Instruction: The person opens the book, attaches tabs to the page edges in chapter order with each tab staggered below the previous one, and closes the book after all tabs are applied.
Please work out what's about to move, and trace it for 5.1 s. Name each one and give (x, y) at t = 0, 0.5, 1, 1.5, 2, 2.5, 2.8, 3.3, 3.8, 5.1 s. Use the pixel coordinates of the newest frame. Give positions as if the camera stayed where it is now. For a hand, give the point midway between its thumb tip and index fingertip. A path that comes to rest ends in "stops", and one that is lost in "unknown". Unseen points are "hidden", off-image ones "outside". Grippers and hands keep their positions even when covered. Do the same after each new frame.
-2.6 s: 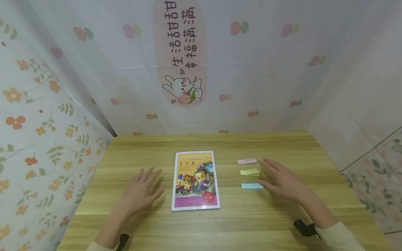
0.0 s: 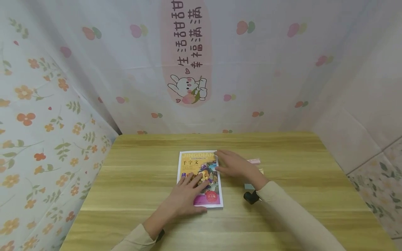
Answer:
right hand: (217, 160) (212, 161) (212, 162) (211, 163) (211, 160) (211, 149) (218, 144) (217, 148) (215, 149) (193, 150)

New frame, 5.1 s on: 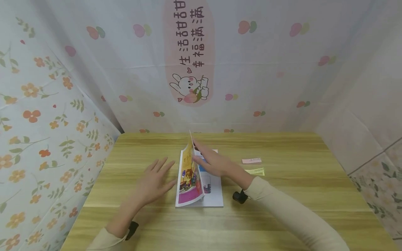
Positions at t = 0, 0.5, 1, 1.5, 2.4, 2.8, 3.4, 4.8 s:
illustrated children's paperback book: (196, 176) (188, 175) (183, 177) stops
left hand: (176, 173) (151, 154) (174, 179) (180, 185) (187, 188) unknown
right hand: (194, 148) (176, 177) (186, 181) (209, 162) (210, 159) (210, 159) stops

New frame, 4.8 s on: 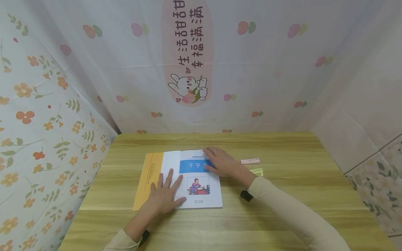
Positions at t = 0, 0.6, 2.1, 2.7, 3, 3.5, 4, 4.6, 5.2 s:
right hand: (205, 159) (200, 159) (195, 168) (185, 173) (180, 175) (174, 185) (175, 197) (190, 182) (207, 165)

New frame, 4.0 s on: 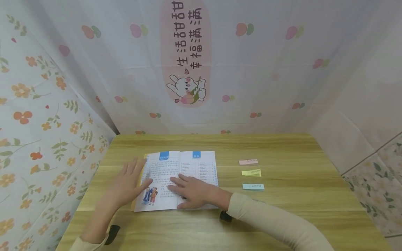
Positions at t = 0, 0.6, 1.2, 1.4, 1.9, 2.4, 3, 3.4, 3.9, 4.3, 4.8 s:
left hand: (150, 171) (178, 190) (194, 199) stops
right hand: (173, 198) (189, 183) (205, 166) (206, 163) (206, 160) unknown

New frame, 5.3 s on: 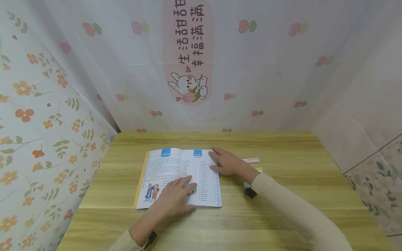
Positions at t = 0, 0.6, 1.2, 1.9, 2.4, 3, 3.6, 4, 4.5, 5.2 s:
left hand: (198, 197) (197, 197) (190, 195) (199, 188) (210, 189) (214, 190) (204, 186) (203, 184) (195, 181) (192, 183)
right hand: (211, 160) (214, 159) (216, 156) (213, 156) (211, 157) (212, 157) (217, 156) (218, 157) (224, 158) unknown

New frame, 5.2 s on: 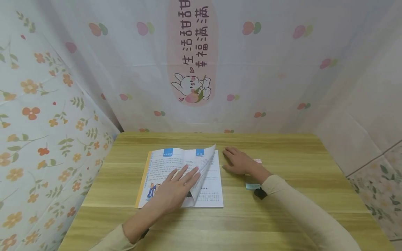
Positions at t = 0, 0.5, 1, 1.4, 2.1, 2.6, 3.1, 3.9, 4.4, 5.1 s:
left hand: (194, 183) (195, 183) (200, 184) (197, 181) (188, 181) (180, 181) (183, 187) (187, 183) (187, 183) (190, 186)

